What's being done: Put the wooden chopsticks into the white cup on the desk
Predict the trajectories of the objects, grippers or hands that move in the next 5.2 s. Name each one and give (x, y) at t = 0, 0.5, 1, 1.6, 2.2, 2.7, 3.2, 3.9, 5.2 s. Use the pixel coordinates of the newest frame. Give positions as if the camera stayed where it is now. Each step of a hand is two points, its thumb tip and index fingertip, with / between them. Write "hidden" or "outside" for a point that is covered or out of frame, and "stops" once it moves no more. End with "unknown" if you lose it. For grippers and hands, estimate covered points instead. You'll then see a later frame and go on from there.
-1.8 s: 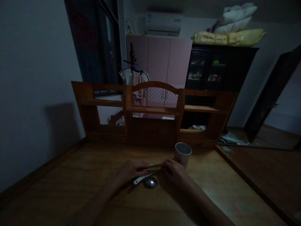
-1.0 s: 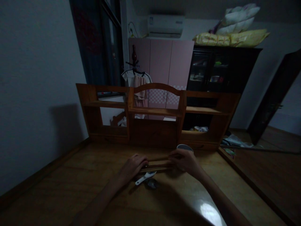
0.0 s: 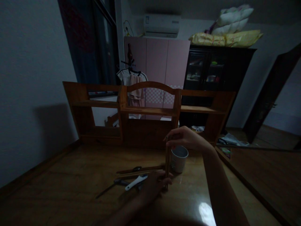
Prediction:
wooden chopstick: (140, 169) (140, 169) (140, 169) (140, 169) (140, 169) (151, 172) (170, 167) (173, 166) (169, 170)
left hand: (171, 179)/(172, 180) (171, 180)/(172, 185) (170, 182)/(173, 180) (158, 154)/(164, 152) (153, 174)/(152, 173) (151, 170)/(148, 173) (167, 161)/(166, 161) (172, 163)/(172, 160) (165, 164)/(166, 160)
right hand: (169, 146)/(165, 143) (169, 147)/(168, 148) (170, 149)/(169, 150) (169, 152)/(170, 152) (172, 151)/(172, 152) (173, 151)/(172, 151) (172, 152)/(172, 153) (172, 152)/(173, 152) (167, 151)/(167, 150)

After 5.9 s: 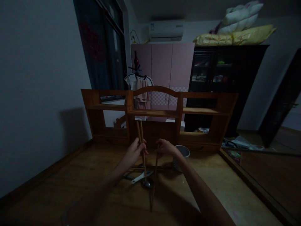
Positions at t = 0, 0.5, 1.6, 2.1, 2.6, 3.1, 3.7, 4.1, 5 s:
pair of wooden chopsticks: (142, 151) (152, 148) (168, 162) stops
wooden chopstick: (155, 178) (139, 175) stops
left hand: (146, 143)/(146, 143) (154, 148)/(156, 149) (169, 169)/(174, 171) (171, 172)/(174, 174) (173, 173)/(175, 174) (171, 177)/(173, 170) (169, 176)/(172, 170) (169, 176)/(173, 173) (170, 176)/(174, 174)
right hand: (155, 153)/(155, 145) (159, 140)/(156, 136) (167, 150)/(167, 150) (168, 150)/(168, 151) (166, 150)/(167, 152) (167, 150)/(168, 152) (168, 148)/(168, 150) stops

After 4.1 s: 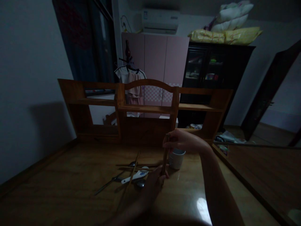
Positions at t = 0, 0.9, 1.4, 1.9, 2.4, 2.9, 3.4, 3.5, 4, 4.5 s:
pair of wooden chopsticks: (165, 160) (165, 161) (165, 160) (165, 161) (165, 159) (164, 159) (195, 126) (191, 132) (177, 143) (175, 141)
left hand: (165, 176)/(169, 172) (166, 176)/(170, 173) (166, 175)/(170, 172) (166, 175)/(170, 171) (165, 175)/(169, 168) (167, 171)/(169, 171) (165, 168)/(168, 166) (164, 168)/(168, 167) (163, 170)/(168, 168) (165, 172)/(168, 169)
right hand: (165, 147)/(165, 148) (166, 148)/(165, 148) (165, 147)/(165, 148) (166, 146)/(164, 148) (165, 146)/(165, 147) (162, 147)/(162, 148) (206, 118)/(203, 120) (196, 122)/(195, 125) (177, 132)/(179, 135) (174, 135)/(174, 136)

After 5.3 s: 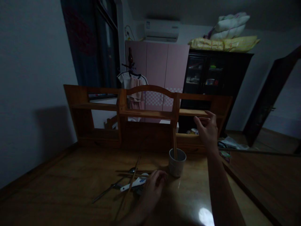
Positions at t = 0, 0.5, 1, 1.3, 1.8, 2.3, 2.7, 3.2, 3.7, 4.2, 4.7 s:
wooden chopstick: (130, 186) (131, 184) (132, 174) (131, 172) (140, 164) (152, 153) (165, 142) (166, 168) stops
wooden chopstick: (141, 171) (141, 171) (141, 171) (141, 171) (141, 171) (150, 171) (164, 142) (167, 168) stops
left hand: (165, 178)/(168, 176) (137, 168)/(135, 168) (139, 165)/(139, 165) (144, 167)/(144, 166) (150, 174)/(151, 173) (151, 175)/(155, 174) (156, 150)/(159, 142) (166, 167)/(167, 167) (169, 173)/(173, 176) (173, 180)/(175, 181) (171, 176)/(173, 185)
right hand: (195, 118)/(203, 112) (180, 124)/(181, 116) (178, 127)/(178, 130) (188, 122)/(185, 126) (190, 122)/(187, 127) (191, 122)/(188, 129) (183, 127)/(178, 136) (167, 151)/(165, 147) (169, 150)/(171, 146) (170, 156)/(170, 154) (170, 156)/(168, 153)

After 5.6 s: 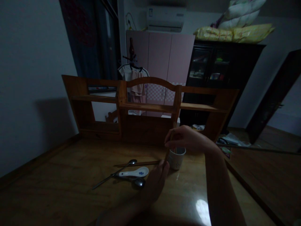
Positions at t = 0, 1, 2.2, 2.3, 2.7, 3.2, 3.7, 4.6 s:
wooden chopstick: (166, 157) (170, 159) (171, 159) (171, 159) (171, 159) (179, 147) (186, 136) (181, 140)
wooden chopstick: (167, 157) (171, 159) (172, 159) (172, 159) (171, 159) (180, 147) (187, 136) (182, 140)
left hand: (167, 167)/(170, 168) (172, 170)/(174, 175) (173, 175)/(173, 178) (173, 175)/(173, 178) (173, 175)/(174, 178) (165, 161)/(169, 159) (162, 161)/(168, 160) (165, 165)/(168, 162)
right hand: (167, 146)/(167, 144) (171, 149)/(170, 148) stops

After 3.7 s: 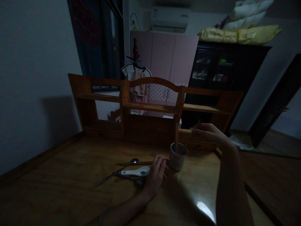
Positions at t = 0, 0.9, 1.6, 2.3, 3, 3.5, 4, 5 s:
wooden chopstick: (189, 137) (184, 141) (186, 139) (186, 140) (185, 141) stops
wooden chopstick: (190, 137) (185, 141) (187, 140) (187, 140) (185, 141) stops
right hand: (194, 130)/(193, 131) (185, 134)/(186, 137) (187, 133)/(187, 134) (188, 136)/(188, 138) (185, 136)/(185, 139) (182, 139)/(182, 141) stops

